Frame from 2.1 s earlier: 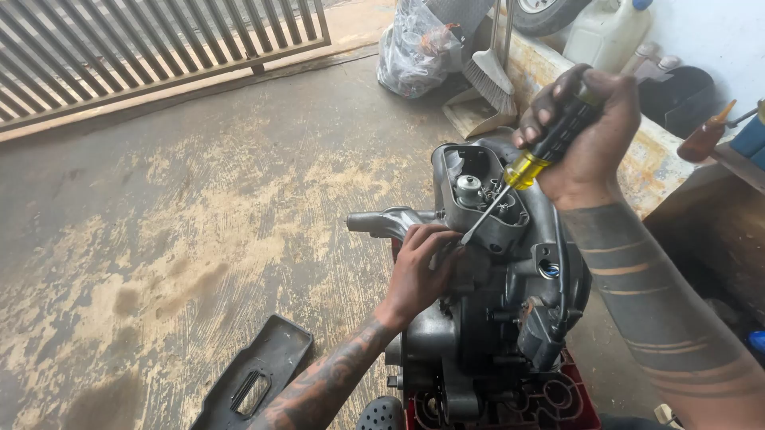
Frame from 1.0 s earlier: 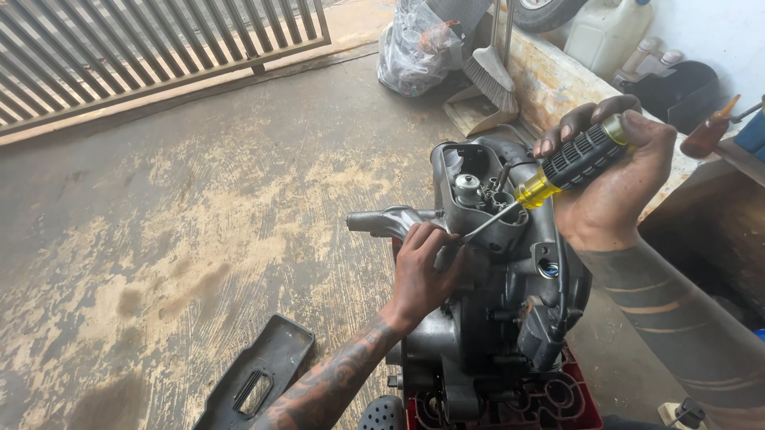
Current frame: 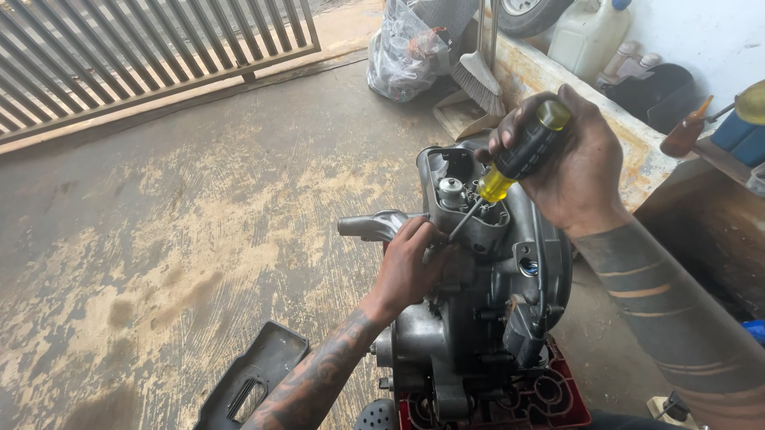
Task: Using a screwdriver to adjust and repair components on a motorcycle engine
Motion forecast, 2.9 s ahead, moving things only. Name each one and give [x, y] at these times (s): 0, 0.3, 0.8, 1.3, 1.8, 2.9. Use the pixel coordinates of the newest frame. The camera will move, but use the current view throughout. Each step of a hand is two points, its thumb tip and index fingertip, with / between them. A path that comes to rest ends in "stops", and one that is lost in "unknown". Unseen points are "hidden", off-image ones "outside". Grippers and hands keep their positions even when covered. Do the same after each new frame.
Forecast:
yellow and black screwdriver: [498, 183] [507, 188] [498, 178] [500, 190] [538, 162] hidden
left hand: [453, 247]/[440, 244] [455, 247]/[439, 244] [460, 247]/[436, 241] [450, 250]/[445, 244] [455, 247]/[435, 246] [317, 249]/[316, 243]
right hand: [567, 88]/[522, 121] [588, 90]/[534, 135] [573, 79]/[527, 108] [549, 89]/[525, 135] [614, 55]/[586, 96] unknown

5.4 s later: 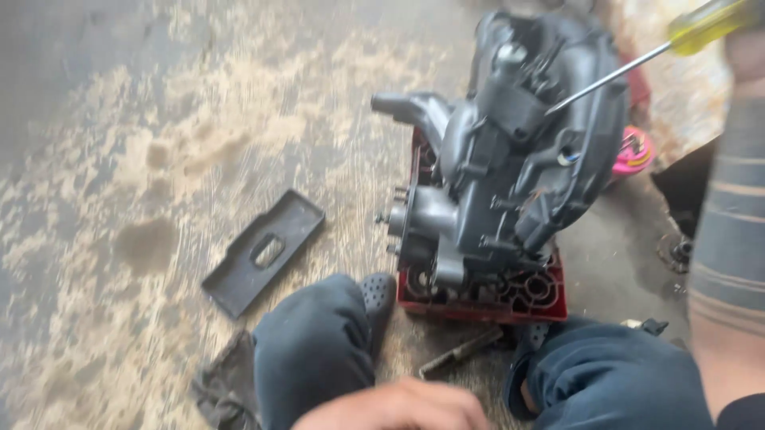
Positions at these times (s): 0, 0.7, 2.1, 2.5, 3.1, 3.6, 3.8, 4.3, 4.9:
yellow and black screwdriver: [703, 26] [595, 36] [572, 52] [578, 60] [569, 84] [555, 76] [557, 75] [597, 66] [586, 205]
left hand: outside [487, 139]/[489, 111] [486, 127]/[490, 112] [482, 134]/[480, 110] [480, 133]/[476, 123] [478, 137]/[476, 120] [477, 139]/[477, 117] [469, 153]/[475, 118] [495, 151]/[508, 159]
right hand: outside/[738, 3] outside [622, 13]/outside [627, 17]/outside [626, 103]/[589, 27] [612, 82]/[565, 5] [617, 87]/[576, 7] [668, 72]/outside [595, 254]/[650, 237]

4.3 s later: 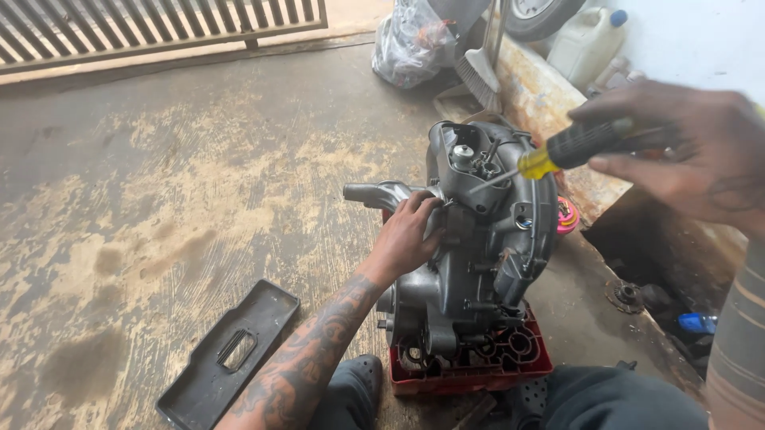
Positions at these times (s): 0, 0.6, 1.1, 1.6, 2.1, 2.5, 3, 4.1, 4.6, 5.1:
yellow and black screwdriver: [538, 164] [555, 265] [517, 273] stops
left hand: [441, 231]/[442, 202] [468, 228]/[478, 234] [495, 237]/[493, 240] [494, 236]/[492, 236] [492, 236]/[488, 235] [492, 234]/[488, 233] [494, 235]/[490, 236] [498, 236]/[495, 235] [495, 236]/[495, 237] [499, 244]/[499, 247]
right hand: [586, 166]/[575, 112] [572, 304]/[609, 284] [507, 325]/[536, 314] [503, 328]/[533, 322] [496, 328]/[527, 321] [496, 323]/[541, 316] [497, 318]/[533, 298] [505, 313]/[530, 293] [498, 310]/[512, 291] [505, 299]/[526, 288]

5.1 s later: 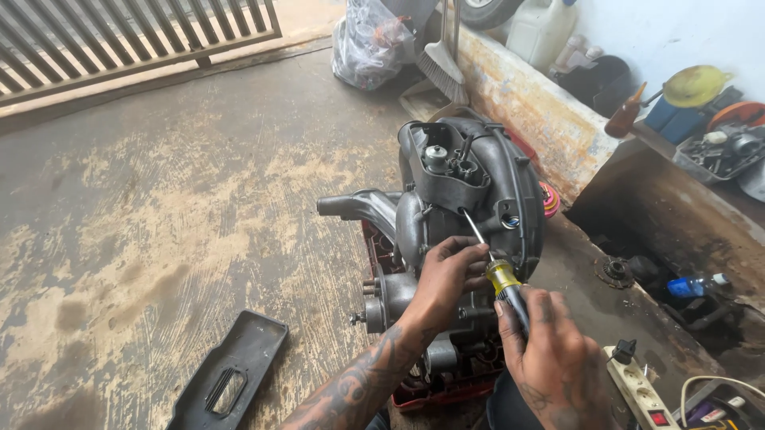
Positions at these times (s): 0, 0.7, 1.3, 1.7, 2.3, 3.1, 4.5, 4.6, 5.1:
left hand: [485, 246]/[484, 248] [505, 256]/[499, 259] [508, 260]/[500, 262] [500, 265]/[500, 260] [496, 267]/[502, 260] [490, 268]/[498, 259] [506, 263]/[490, 258] [507, 263]/[489, 254] [503, 258]/[495, 249]
right hand: [499, 306]/[520, 291] [484, 312]/[539, 284] [512, 315]/[532, 284] [511, 319]/[506, 292] [503, 319]/[501, 295] [492, 317]/[494, 303] [495, 326]/[504, 294] [493, 326]/[508, 293] [496, 317]/[519, 288]

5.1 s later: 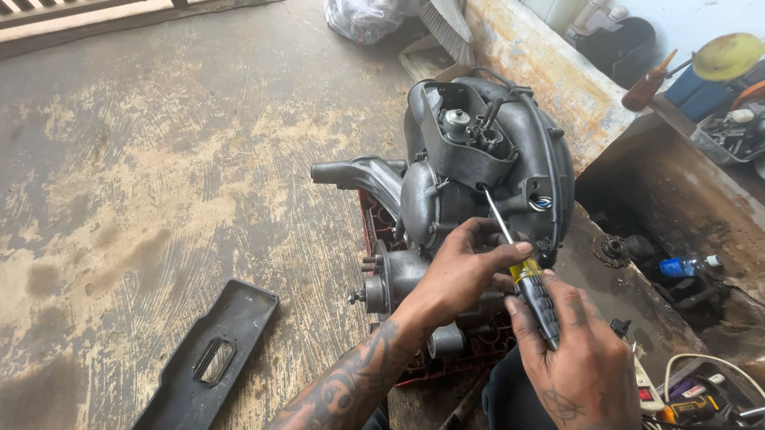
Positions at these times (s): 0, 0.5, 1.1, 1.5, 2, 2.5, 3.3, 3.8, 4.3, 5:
left hand: [528, 244]/[515, 232] [531, 244]/[516, 231] [520, 250]/[513, 232] [513, 260]/[524, 233] [516, 257]/[525, 232] [521, 254]/[524, 236] [519, 254]/[523, 236] stops
right hand: [513, 307]/[541, 276] [524, 306]/[523, 277] [510, 306]/[544, 272] [515, 307]/[534, 271] [514, 306]/[534, 275] [524, 329]/[533, 279] [523, 315]/[525, 279] [517, 317]/[522, 284] [512, 319]/[527, 286] [509, 313]/[514, 284]

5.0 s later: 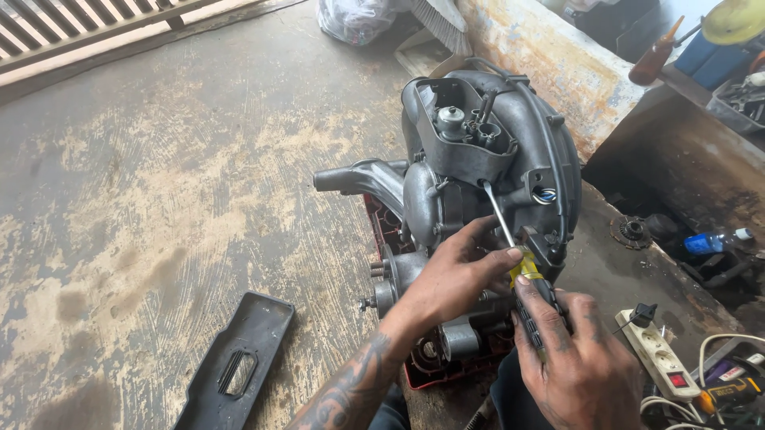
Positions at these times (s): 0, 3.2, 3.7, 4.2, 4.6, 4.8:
yellow and black screwdriver: [525, 269] hidden [594, 292] [581, 286] [572, 281] [561, 265]
left hand: [520, 251]/[513, 220] [392, 248]/[406, 249] [397, 253]/[409, 255] [400, 251]/[411, 250] [402, 253]/[411, 251] [405, 253]/[416, 244]

